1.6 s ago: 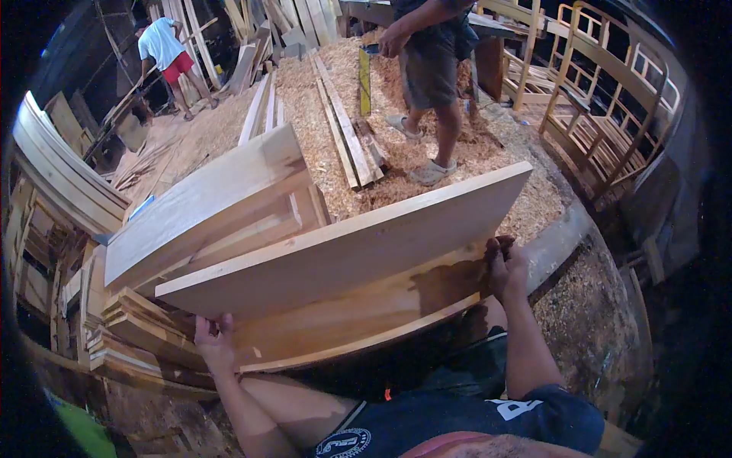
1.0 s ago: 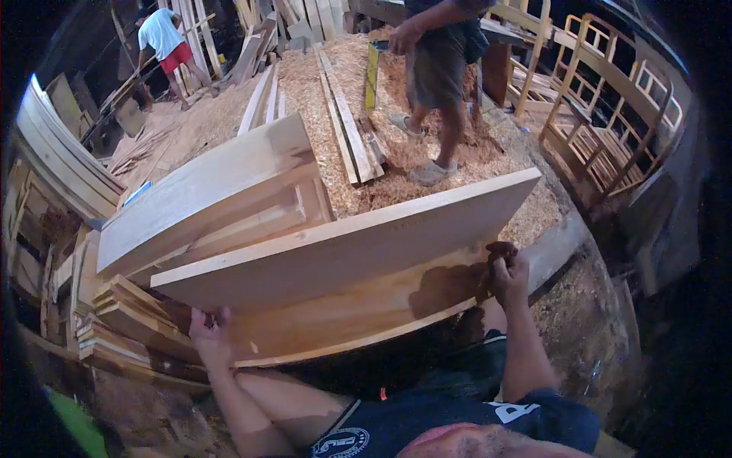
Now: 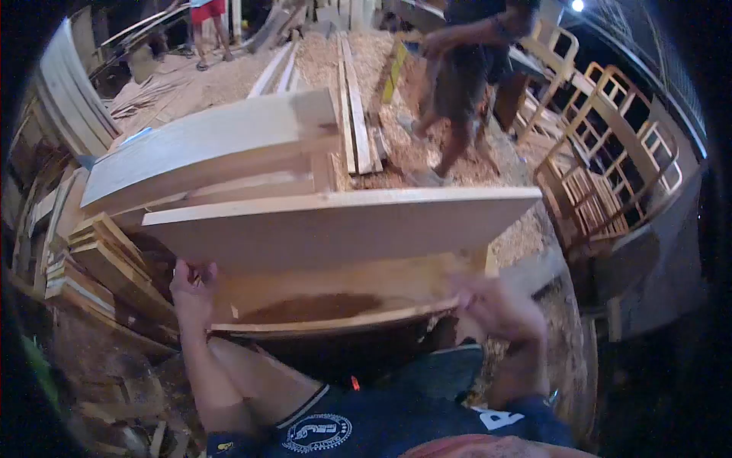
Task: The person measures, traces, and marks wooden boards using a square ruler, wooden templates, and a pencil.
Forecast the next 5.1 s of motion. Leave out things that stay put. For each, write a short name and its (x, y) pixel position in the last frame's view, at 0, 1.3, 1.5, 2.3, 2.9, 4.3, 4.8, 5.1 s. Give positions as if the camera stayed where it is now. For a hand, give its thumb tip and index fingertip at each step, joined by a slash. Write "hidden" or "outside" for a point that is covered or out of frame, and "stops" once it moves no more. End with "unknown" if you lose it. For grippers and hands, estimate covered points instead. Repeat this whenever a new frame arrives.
pale wide wooden board: (341, 229) (392, 216) (387, 220) (389, 222) (391, 222) stops
left hand: (210, 264)/(199, 252) (193, 261)/(174, 256) (192, 265)/(167, 259) (184, 271)/(165, 260) (187, 268)/(169, 264) (190, 265)/(178, 261) (195, 264)/(178, 259) (196, 266)/(181, 256)
right hand: (462, 301)/(454, 281) (492, 249)/(492, 244) (492, 250)/(492, 245) (497, 253)/(497, 245) (497, 253)/(496, 247) (500, 247)/(500, 234) (496, 244)/(494, 233) (494, 243)/(492, 232)

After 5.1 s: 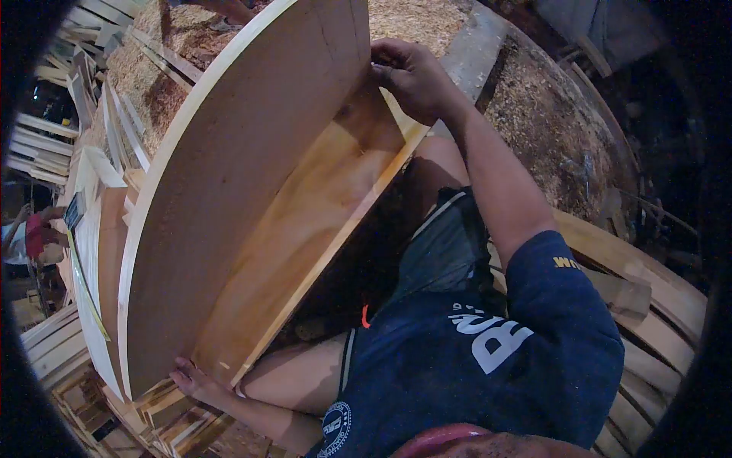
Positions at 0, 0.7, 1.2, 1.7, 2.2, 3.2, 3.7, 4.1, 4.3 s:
pale wide wooden board: (232, 166) (231, 187) (227, 206) (214, 231) (204, 253) (162, 330) (158, 346) (160, 351) (160, 354)
yellow pencil: hidden hidden hidden hidden (471, 61) (199, 366) (198, 359) stops
left hand: (181, 362)/(174, 358) (186, 358)/(173, 355) (200, 350)/(174, 350) (195, 351)/(172, 352) (189, 357)/(179, 353) (175, 365)/(177, 352) stops
right hand: (369, 70)/(356, 59) (368, 72)/(355, 62) (369, 73)/(358, 62) (377, 69)/(371, 58) (475, 58)/(462, 34) (200, 372)/(198, 362) (197, 367)/(197, 354) stops

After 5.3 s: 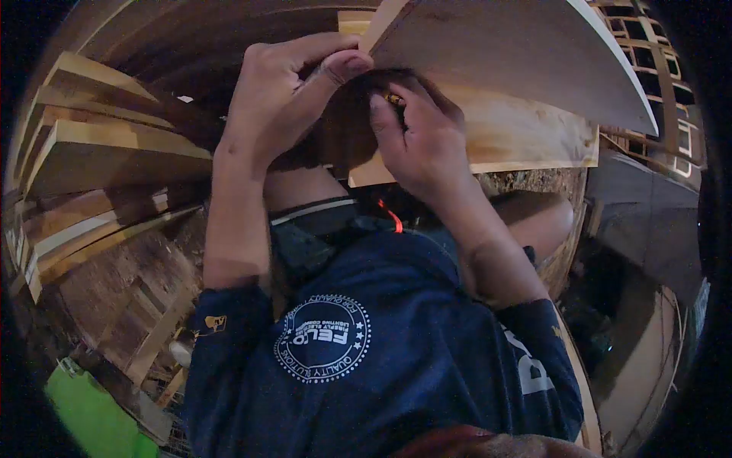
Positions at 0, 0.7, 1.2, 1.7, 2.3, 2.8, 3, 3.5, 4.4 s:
pale wide wooden board: (509, 52) (509, 51) (509, 51) (497, 41) (462, 22) (513, 51) (475, 45) (538, 36) outside
yellow pencil: (393, 100) (391, 101) (531, 162) hidden hidden hidden hidden hidden hidden
left hand: (369, 59)/(349, 49) (368, 60)/(351, 50) (366, 63)/(347, 53) (367, 59)/(354, 47) (297, 58)/(279, 61) (338, 43)/outside (325, 38)/(302, 22) unknown
right hand: (373, 103)/(378, 89) (376, 101)/(379, 86) (508, 145)/(503, 126) (619, 100)/(643, 83) (624, 109)/(653, 104) (661, 153)/(664, 155) (608, 116)/(621, 114) (632, 160)/(620, 153) (644, 83)/(641, 66)

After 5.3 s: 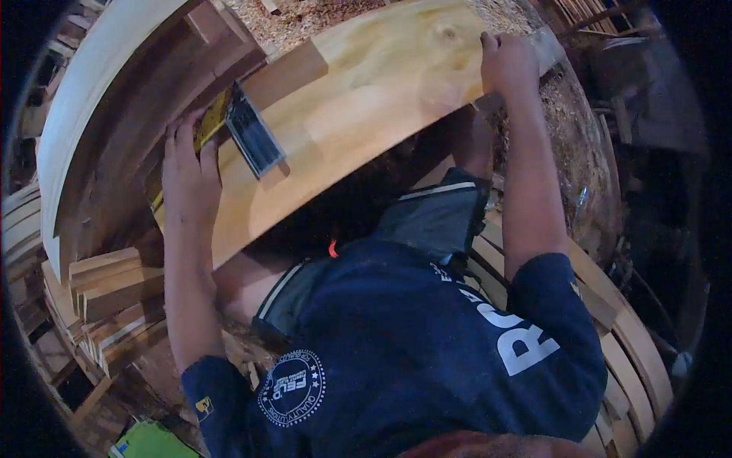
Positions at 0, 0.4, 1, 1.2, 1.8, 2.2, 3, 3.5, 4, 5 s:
yellow pencil: hidden (500, 65) (504, 89) (519, 89) (532, 78) (540, 72) (503, 59) (482, 53) stops
yellow square ruler with black handle: (214, 118) (270, 131) (440, 73) (458, 69) (469, 56) (471, 59) (431, 38) (434, 42) (436, 41) (427, 38)
left hand: (209, 139)/(198, 110) (251, 160)/(256, 117) (443, 102)/(460, 76) (483, 138)/(485, 85) (468, 160)/(490, 104) (474, 160)/(491, 105) (461, 166)/(476, 110) (461, 167)/(470, 120) (459, 164)/(469, 115) (465, 163)/(475, 111)
right hand: (480, 40)/(495, 45) (477, 52)/(486, 47) (489, 119)/(492, 96) (500, 113)/(504, 92) (508, 121)/(512, 98) (523, 91)/(529, 69) (470, 54)/(473, 45) stops

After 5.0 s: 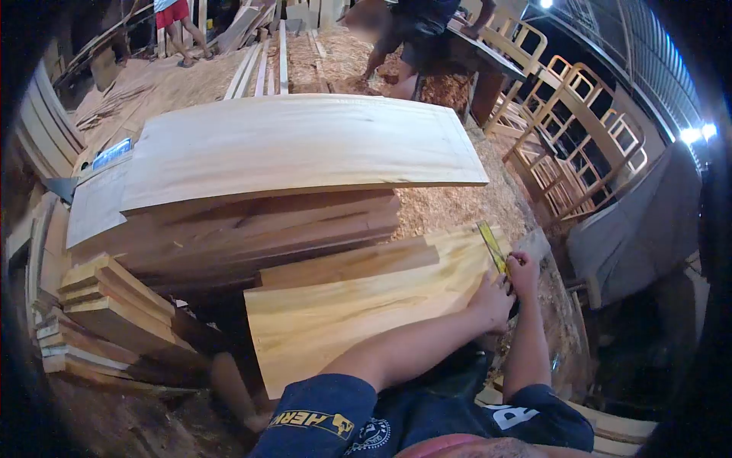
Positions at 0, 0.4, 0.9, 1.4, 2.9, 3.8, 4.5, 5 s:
yellow pencil: (516, 259) (517, 259) (517, 258) hidden (605, 275) (578, 242) (482, 253) (533, 265)
yellow square ruler with black handle: (494, 251) (494, 249) (497, 249) (497, 253) (517, 252) (506, 229) (490, 234) (505, 260)
left hand: (503, 325)/(510, 295) (505, 314)/(511, 293) (503, 327)/(511, 294) (502, 325)/(512, 292) (522, 320)/(524, 300) (519, 316)/(528, 289) (501, 322)/(511, 303) (510, 320)/(515, 293)
right hand: (511, 258)/(511, 255) (511, 257)/(511, 255) (513, 257)/(512, 256) (536, 272)/(530, 250) (601, 271)/(604, 256) (575, 260)/(582, 245) (479, 270)/(484, 266) (525, 270)/(526, 263)

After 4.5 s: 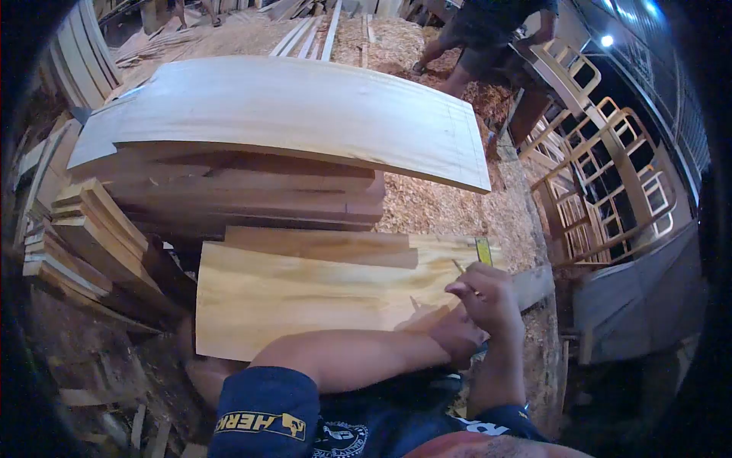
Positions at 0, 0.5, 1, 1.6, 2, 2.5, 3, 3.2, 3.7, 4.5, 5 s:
yellow pencil: (462, 271) (524, 303) (525, 323) (515, 288) (514, 288) (522, 304) hidden hidden hidden (288, 347) (229, 353)
yellow square ruler with black handle: (484, 253) (494, 288) (501, 300) (502, 300) (501, 298) (499, 295) (501, 296) (502, 293) (503, 305) (227, 328) (191, 325)
left hand: (468, 356)/(486, 339) (479, 356)/(495, 328) (478, 355)/(503, 331) (480, 354)/(502, 331) (481, 352)/(504, 330) (479, 352)/(502, 329) (482, 353)/(505, 329) (484, 354)/(505, 330) (477, 364)/(495, 335) (264, 386)/(265, 377) (215, 361)/(223, 357)
right hand: (453, 290)/(460, 287) (512, 305)/(516, 298) (505, 346)/(519, 318) (522, 289)/(514, 285) (518, 287)/(513, 284) (520, 303)/(516, 304) (506, 255)/(504, 252) (516, 296)/(515, 293) (536, 311)/(531, 305) (302, 386)/(286, 361) (249, 385)/(225, 365)

